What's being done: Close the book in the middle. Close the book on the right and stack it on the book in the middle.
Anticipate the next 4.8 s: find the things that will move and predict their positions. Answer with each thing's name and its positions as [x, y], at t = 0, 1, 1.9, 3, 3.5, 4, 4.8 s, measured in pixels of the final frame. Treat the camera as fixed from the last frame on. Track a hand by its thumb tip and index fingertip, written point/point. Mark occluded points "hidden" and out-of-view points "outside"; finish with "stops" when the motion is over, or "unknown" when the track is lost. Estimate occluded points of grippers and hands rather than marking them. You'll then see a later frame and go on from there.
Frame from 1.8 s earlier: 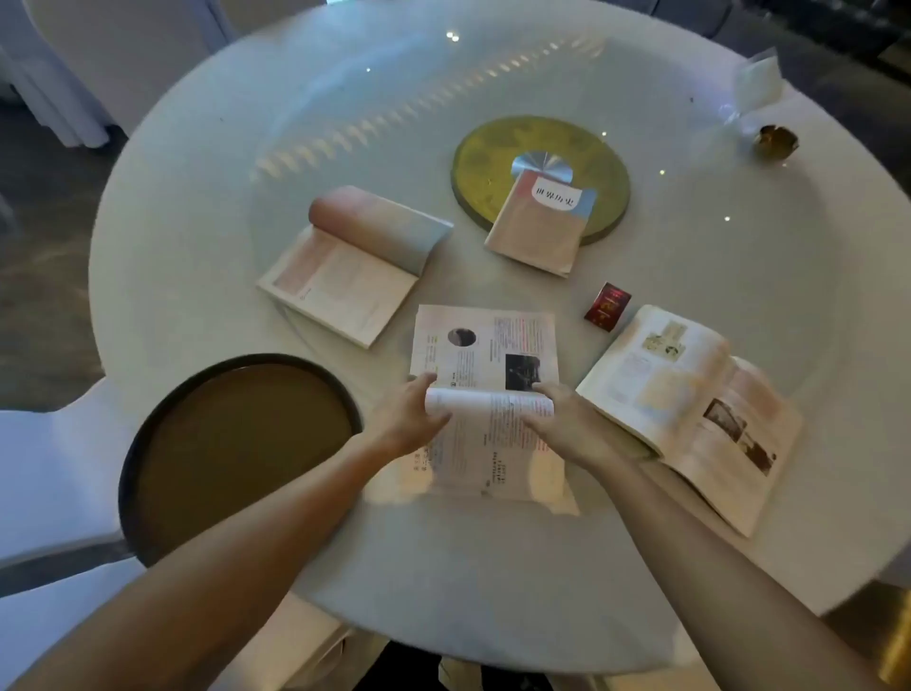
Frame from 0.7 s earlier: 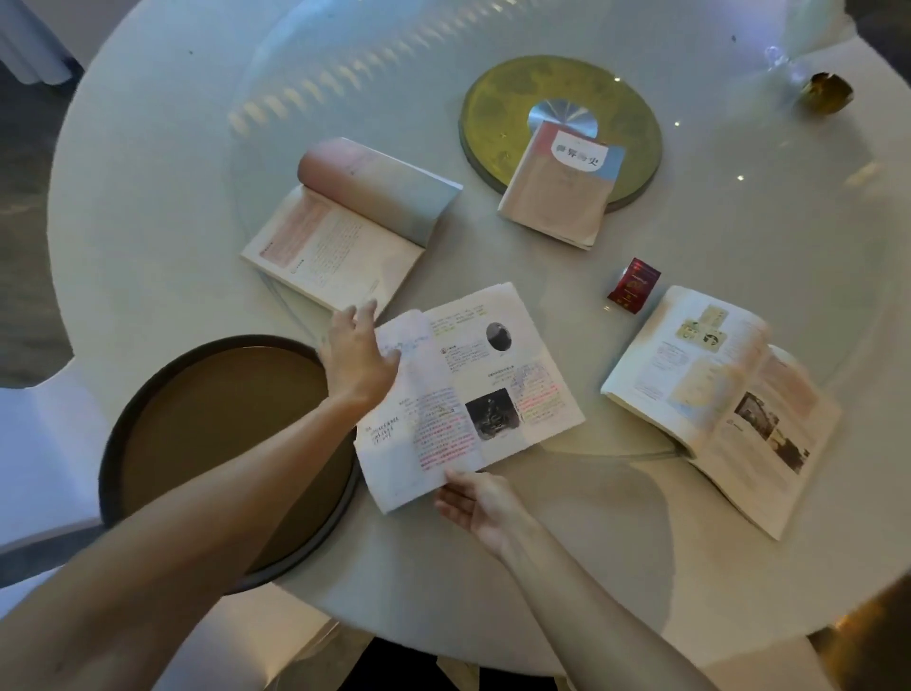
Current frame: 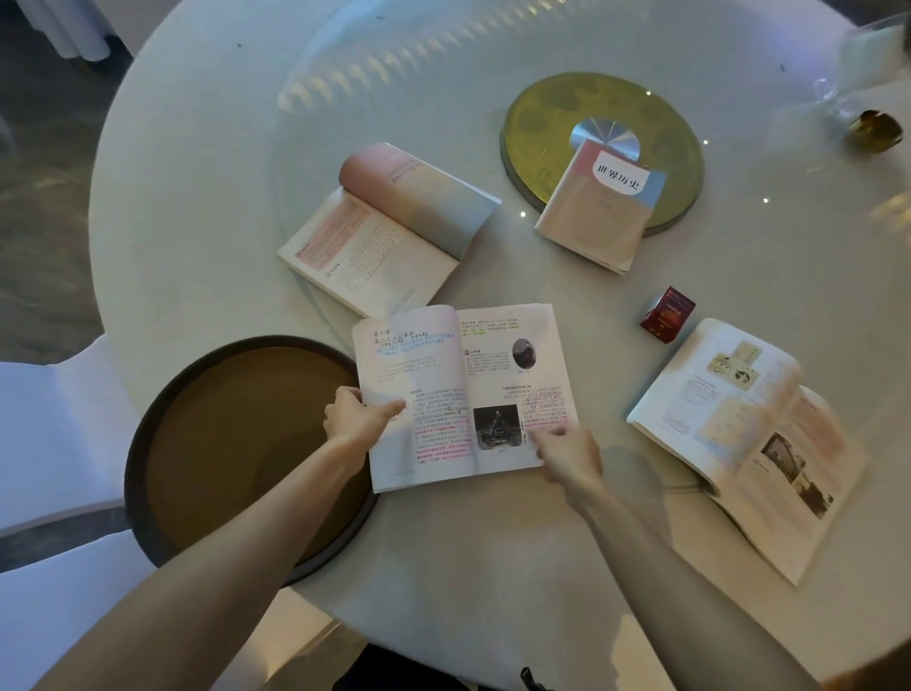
history textbook with warship cover: [464, 395] [496, 397] [526, 407] [501, 390] stops
history textbook with ochre cover: [752, 439] [752, 439] [752, 439] [779, 446] [842, 486] [834, 480] [597, 401]
left hand: [402, 402]/[370, 403] [475, 412]/[452, 390] [520, 428]/[501, 401] [726, 424]/[681, 418] [836, 486]/[826, 470] [786, 471]/[764, 448] [545, 403]/[544, 400]
right hand: [530, 430]/[538, 445] [564, 443]/[554, 447] [600, 467]/[595, 466] [820, 507]/[809, 518] [858, 518]/[841, 500] [840, 521]/[843, 503] [629, 428]/[624, 422]

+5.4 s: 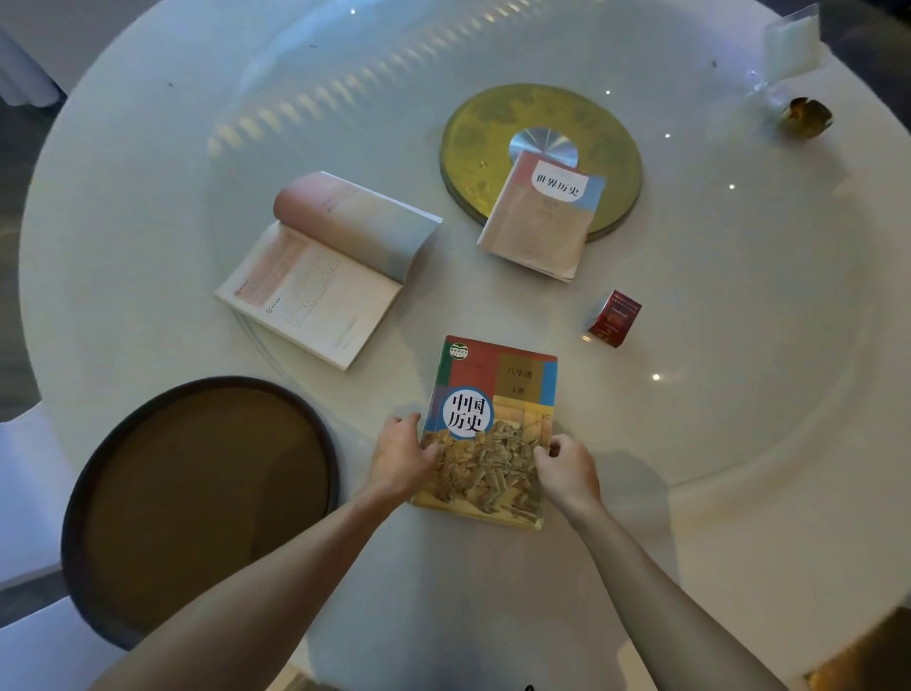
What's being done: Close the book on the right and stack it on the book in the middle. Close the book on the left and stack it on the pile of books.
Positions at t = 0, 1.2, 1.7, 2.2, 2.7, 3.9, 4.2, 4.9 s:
history textbook with horse chariot cover: [332, 261] [339, 266] [345, 266] [367, 294] [342, 316] [433, 325] [457, 350] [488, 402]
left hand: [439, 441]/[429, 424] [321, 331]/[321, 345] [317, 325]/[320, 333] [319, 335]/[323, 337] [327, 343]/[334, 333] [409, 370]/[407, 361] [429, 384]/[417, 359] [444, 416]/[442, 404]
right hand: [540, 447]/[538, 457] [418, 260]/[436, 264] [388, 260]/[395, 260] [397, 301]/[395, 301] [365, 369]/[353, 329] [484, 361]/[464, 349] [513, 362]/[497, 366] [535, 422]/[536, 419]

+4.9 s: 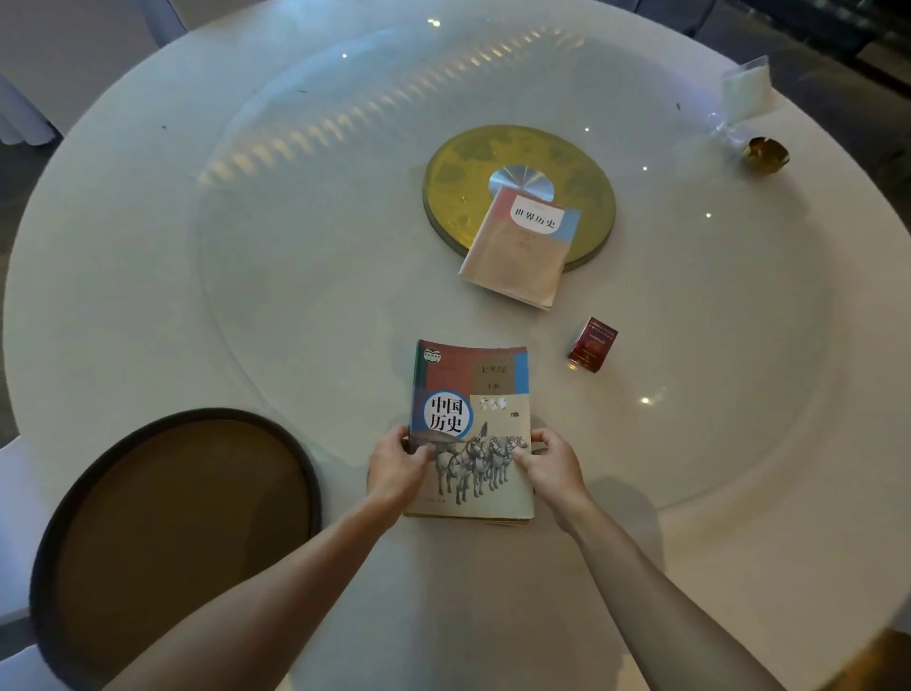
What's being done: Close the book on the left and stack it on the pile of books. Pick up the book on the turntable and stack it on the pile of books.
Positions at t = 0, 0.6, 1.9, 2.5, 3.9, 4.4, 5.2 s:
pale pink world history book: [520, 248] [520, 248] [522, 247] [507, 256] [473, 426] [472, 434] [475, 417]
left hand: [426, 444]/[425, 432] [419, 446]/[420, 436] [484, 263]/[464, 262] [477, 270]/[475, 265] [413, 472]/[409, 464] [412, 475]/[406, 453] [416, 447]/[429, 449]
right hand: [517, 449]/[518, 445] [520, 451]/[518, 461] [554, 280]/[554, 298] [543, 284]/[547, 299] [523, 454]/[522, 454] [521, 468]/[524, 478] [526, 446]/[524, 457]

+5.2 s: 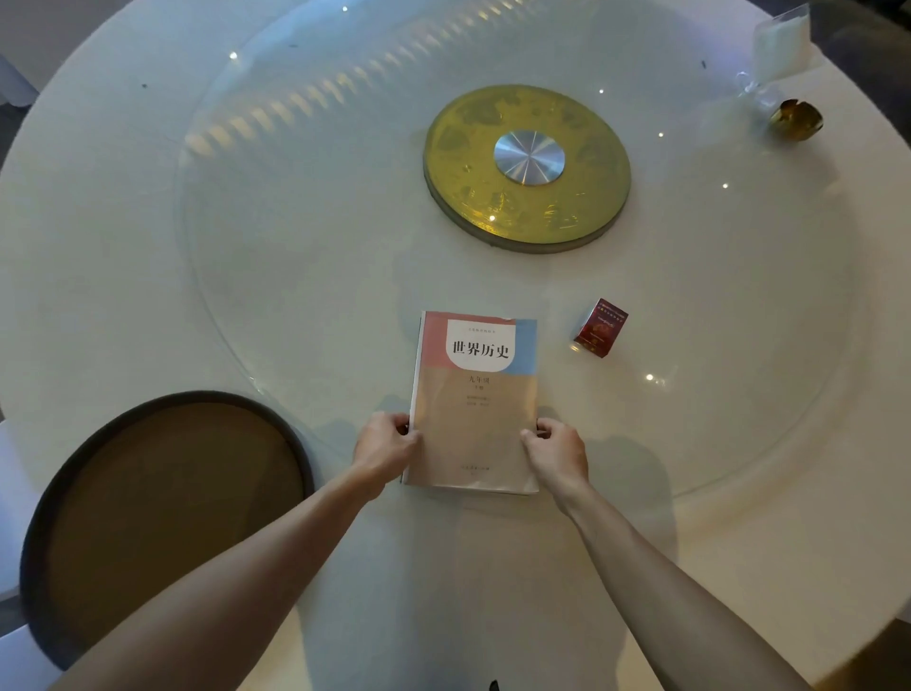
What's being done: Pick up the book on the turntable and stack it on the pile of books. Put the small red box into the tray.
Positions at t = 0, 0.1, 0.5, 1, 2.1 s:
pale pink world history book: [474, 402] [477, 389] [478, 383] [475, 390] [475, 390]
small red box: [601, 328] [601, 328] [601, 328] [601, 328] [459, 329]
left hand: [412, 434]/[425, 436] [415, 422]/[427, 425] [426, 384]/[416, 379] [582, 316]/[578, 316] [453, 339]/[440, 337]
right hand: [527, 434]/[524, 445] [528, 423]/[527, 435] [536, 393]/[538, 404] [624, 340]/[616, 344] [478, 342]/[480, 340]

